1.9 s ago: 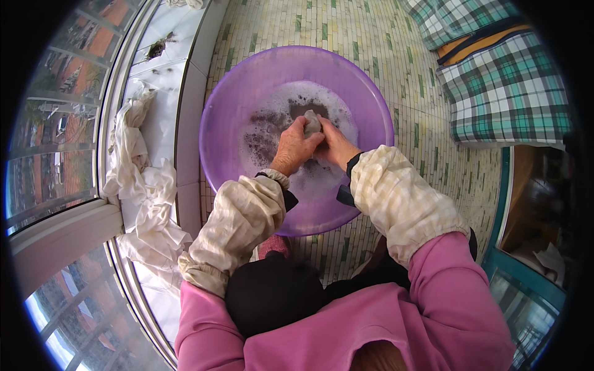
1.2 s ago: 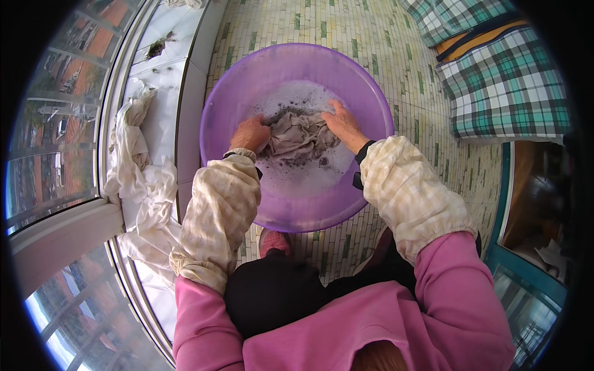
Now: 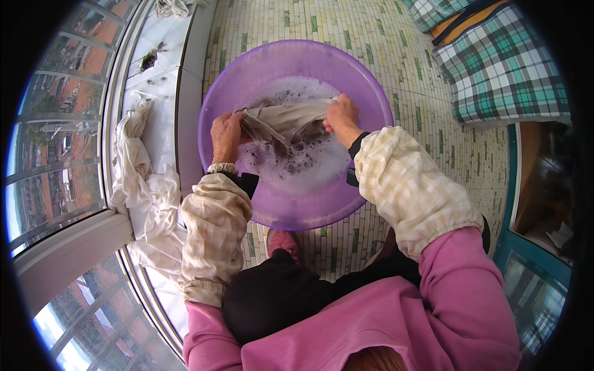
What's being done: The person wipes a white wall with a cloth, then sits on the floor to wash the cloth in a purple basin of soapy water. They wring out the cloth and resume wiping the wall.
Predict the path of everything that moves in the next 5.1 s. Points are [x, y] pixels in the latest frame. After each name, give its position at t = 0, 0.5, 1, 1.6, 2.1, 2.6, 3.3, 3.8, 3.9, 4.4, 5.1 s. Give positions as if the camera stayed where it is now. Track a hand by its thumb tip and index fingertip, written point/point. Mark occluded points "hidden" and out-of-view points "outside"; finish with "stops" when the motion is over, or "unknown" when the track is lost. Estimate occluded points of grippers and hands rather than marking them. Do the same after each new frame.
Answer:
wet grey-white washcloth: [288, 121] [286, 126] [290, 124] [303, 130] [313, 135] [303, 105] [317, 148] [319, 145] [317, 146] stops
large crumpled white cloth: [156, 223] [156, 223] [156, 223] [156, 223] [156, 223] [156, 223] [156, 223] [152, 229] [160, 243] [158, 278] [158, 278]
twisted cream rag: [132, 137] [132, 137] [132, 137] [132, 137] [132, 137] [132, 137] [132, 137] [132, 137] [132, 137] [132, 137] [60, 202]
left hand: [239, 114]/[246, 116] [276, 139]/[272, 133] [268, 109]/[278, 116] [303, 108]/[293, 108] [306, 124]/[295, 117] [306, 108]/[292, 82] [270, 116]/[264, 103] [162, 211]/[154, 206] [176, 244]/[164, 239] [128, 183]/[114, 179] [28, 179]/[34, 169]
right hand: [331, 103]/[333, 101] [315, 141]/[304, 126] [298, 117]/[286, 112] [305, 110]/[297, 116] [314, 114]/[308, 122] [305, 93]/[291, 98] [317, 132]/[318, 127] [318, 138]/[319, 135] [316, 139]/[317, 136] [313, 143]/[317, 134] [316, 146]/[313, 130]

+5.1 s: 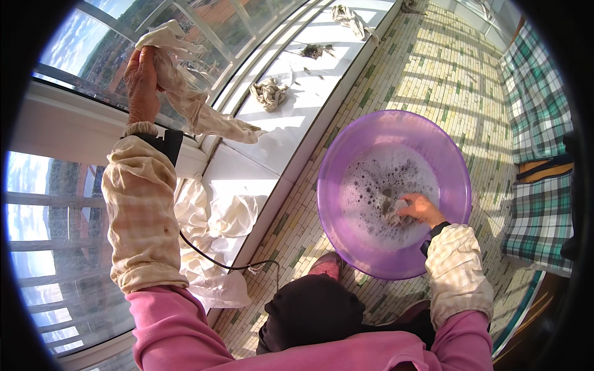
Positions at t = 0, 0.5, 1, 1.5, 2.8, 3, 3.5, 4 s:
wet grey-white washcloth: [396, 211] [399, 214] [404, 213] [421, 188] [393, 184] [387, 184] [392, 186] [417, 187]
twisted cream rag: [187, 95] [246, 149] stops
stained beige frayed rag: [269, 93] [273, 90] [215, 97] [242, 121] stops
left hand: [151, 46]/[161, 44] [272, 101]/[259, 94] [191, 61]/[190, 56] [372, 140]/[358, 164] [368, 188]/[379, 173] [366, 191]/[369, 172] [381, 161]/[386, 172] [417, 190]/[419, 172]
right hand: [399, 212]/[401, 199] [403, 218]/[401, 203] [404, 214]/[411, 211] [436, 185]/[430, 166] [386, 220]/[381, 200] [389, 219]/[393, 196] [412, 182]/[405, 175] [394, 201]/[403, 183]

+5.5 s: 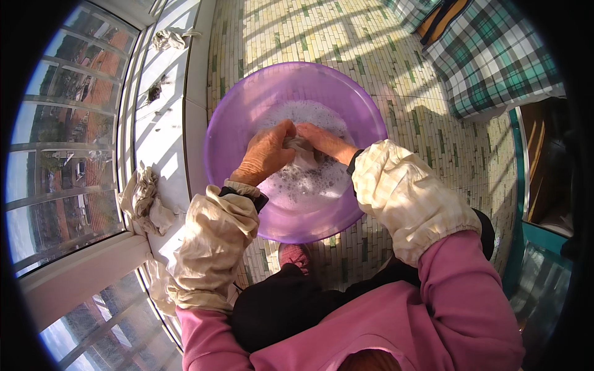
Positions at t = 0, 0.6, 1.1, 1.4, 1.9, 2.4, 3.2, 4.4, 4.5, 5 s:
wet grey-white washcloth: [301, 151] [292, 127] [297, 138] [296, 152] [293, 160] [305, 152] [293, 150] [297, 135] [288, 141] [261, 150]
left hand: [288, 149]/[289, 135] [268, 103]/[261, 95] [275, 131]/[263, 110] [281, 127]/[291, 126] [289, 156]/[286, 153] [287, 132]/[282, 112] [289, 128]/[294, 143] [285, 120]/[295, 139] [272, 128]/[275, 125] [226, 157]/[227, 138]
right hand: [298, 129]/[293, 131] [311, 115]/[284, 136] [299, 125]/[290, 134] [284, 149]/[280, 159] [290, 171]/[296, 166] [302, 150]/[294, 156] [301, 159]/[304, 146] [305, 141]/[300, 122] [290, 133]/[293, 135] [283, 117]/[271, 143]

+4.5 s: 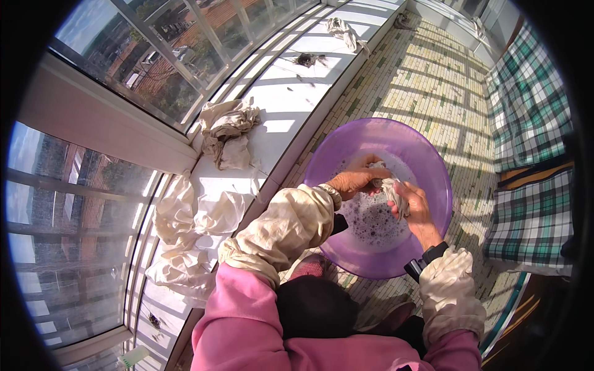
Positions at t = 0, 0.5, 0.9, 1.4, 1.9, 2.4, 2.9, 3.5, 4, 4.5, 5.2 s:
wet grey-white washcloth: [389, 188] [377, 180] [380, 169] [384, 126] [445, 142] [484, 145] [488, 150] [472, 134] [453, 117] [467, 118] [350, 133]
left hand: [391, 172]/[388, 170] [357, 164]/[364, 151] [344, 145]/[357, 141] [296, 92]/[314, 83] [344, 93]/[360, 80] [466, 168]/[445, 159] [479, 128]/[467, 138] [497, 85]/[486, 79] [435, 23]/[421, 22] [407, 7]/[405, 16] [297, 107]/[348, 105]
right hand: [397, 184]/[393, 186] [404, 171]/[381, 180] [419, 167]/[401, 170] [459, 150]/[432, 139] [527, 146]/[501, 124] [530, 144]/[508, 120] [512, 153]/[500, 125] [488, 142]/[491, 135] [506, 153]/[490, 145] [525, 145]/[506, 130] [435, 159]/[409, 169]

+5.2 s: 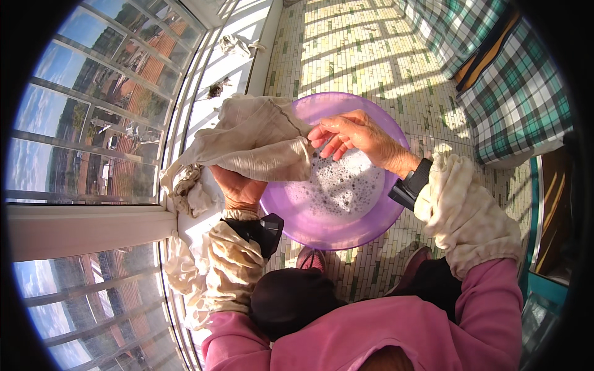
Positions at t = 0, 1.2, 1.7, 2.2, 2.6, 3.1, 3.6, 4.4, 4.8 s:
wet grey-white washcloth: [252, 141] [238, 202] [267, 174] [405, 167] [464, 212] [479, 246] [491, 229] [466, 131] [461, 133]
purple plastic basin: [334, 173] [326, 170] [355, 166] [461, 198] [495, 247] [485, 282] [479, 284] [506, 271] [506, 271]
left hand: [201, 149]/[236, 122] [243, 181]/[249, 170] [278, 154]/[278, 155] [422, 156]/[422, 156] [480, 210]/[479, 209] [490, 245]/[491, 244] [502, 226]/[503, 220] [463, 117]/[466, 126] [444, 103]/[468, 126]
right hand: [324, 117]/[316, 139] [382, 160]/[386, 153] [415, 169]/[418, 164] [499, 228]/[502, 223] [513, 280]/[517, 277] [491, 319]/[489, 321] [509, 306]/[507, 310] [493, 146]/[481, 147] [484, 144]/[468, 149]

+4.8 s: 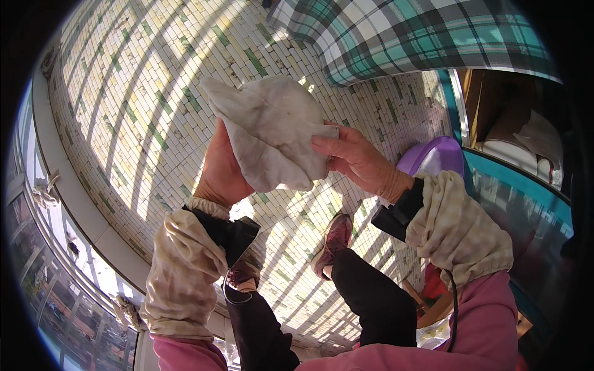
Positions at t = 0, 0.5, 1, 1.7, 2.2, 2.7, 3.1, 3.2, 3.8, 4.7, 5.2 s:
wet grey-white washcloth: [272, 133] [215, 256] hidden hidden hidden hidden hidden hidden hidden hidden hidden
left hand: [221, 104]/[281, 104] [99, 244]/[183, 206] unknown
right hand: [317, 132]/[298, 133] [383, 252]/[312, 206] unknown

